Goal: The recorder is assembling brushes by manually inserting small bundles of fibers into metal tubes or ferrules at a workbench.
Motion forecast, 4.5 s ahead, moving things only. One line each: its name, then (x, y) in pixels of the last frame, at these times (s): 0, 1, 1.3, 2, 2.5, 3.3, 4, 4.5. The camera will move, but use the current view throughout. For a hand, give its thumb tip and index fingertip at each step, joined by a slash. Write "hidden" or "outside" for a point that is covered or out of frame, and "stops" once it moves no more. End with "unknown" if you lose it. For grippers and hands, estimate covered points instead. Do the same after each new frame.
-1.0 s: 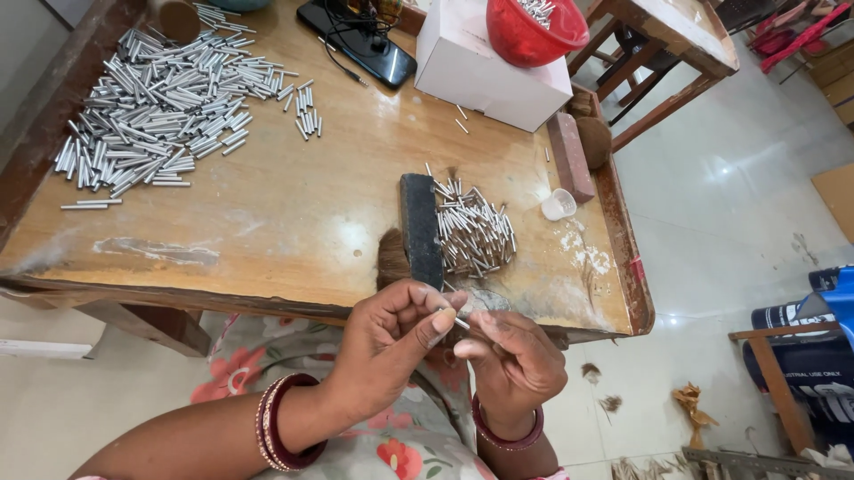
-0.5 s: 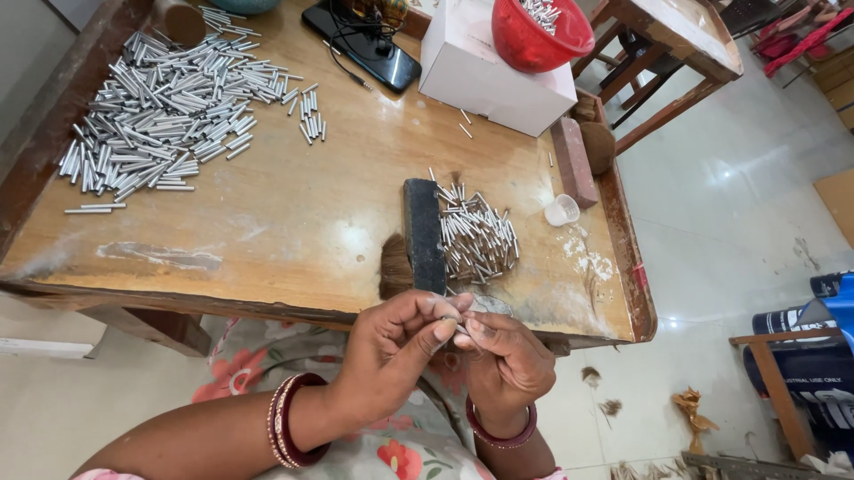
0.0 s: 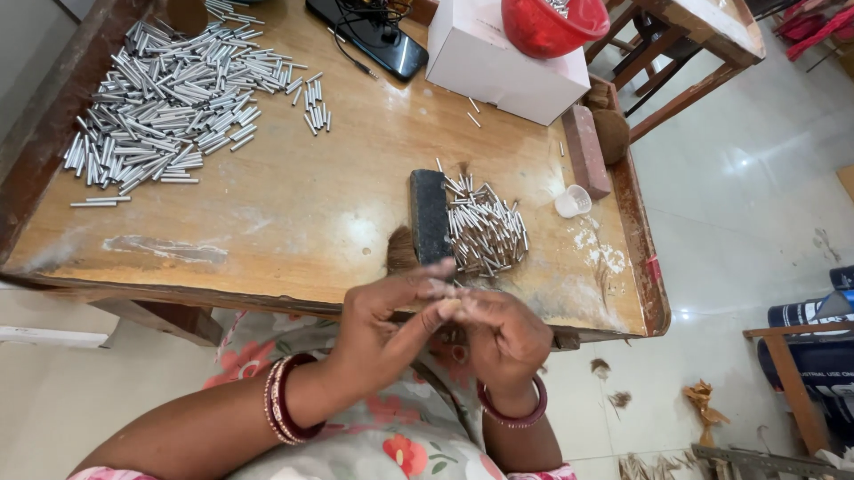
small tuft of brown fibers: hidden hidden hidden (453, 316) (457, 316) (473, 305) (469, 303) hidden
left hand: (442, 301)/(444, 281) (376, 289)/(374, 252) (393, 299)/(388, 282) (435, 308)/(426, 312) (433, 310)/(422, 316) (240, 130)/(241, 126) (440, 282)/(444, 282) (447, 295)/(451, 297)
right hand: (470, 295)/(476, 294) (400, 288)/(403, 286) (406, 287)/(410, 278) (451, 309)/(450, 297) (440, 331)/(451, 294) (487, 315)/(489, 307) (481, 317)/(476, 311) (485, 324)/(488, 316)

